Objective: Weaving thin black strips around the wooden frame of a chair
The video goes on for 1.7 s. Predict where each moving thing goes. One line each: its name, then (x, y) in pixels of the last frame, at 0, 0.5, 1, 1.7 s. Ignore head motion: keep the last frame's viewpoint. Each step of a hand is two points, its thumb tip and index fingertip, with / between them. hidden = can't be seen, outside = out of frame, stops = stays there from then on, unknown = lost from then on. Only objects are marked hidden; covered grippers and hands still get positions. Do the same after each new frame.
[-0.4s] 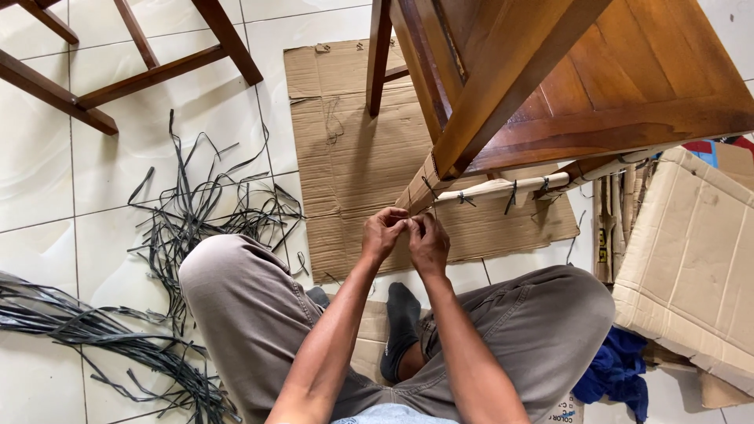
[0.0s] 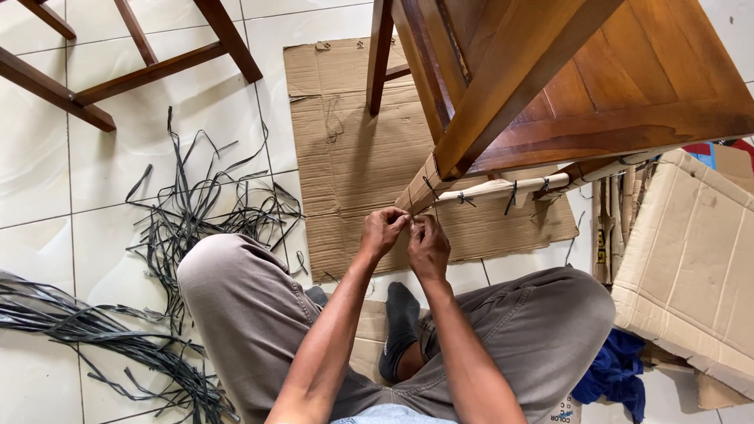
left hand: (405, 219)/(408, 215) (407, 216)/(406, 218) (387, 199)/(409, 207) (413, 216)/(410, 211)

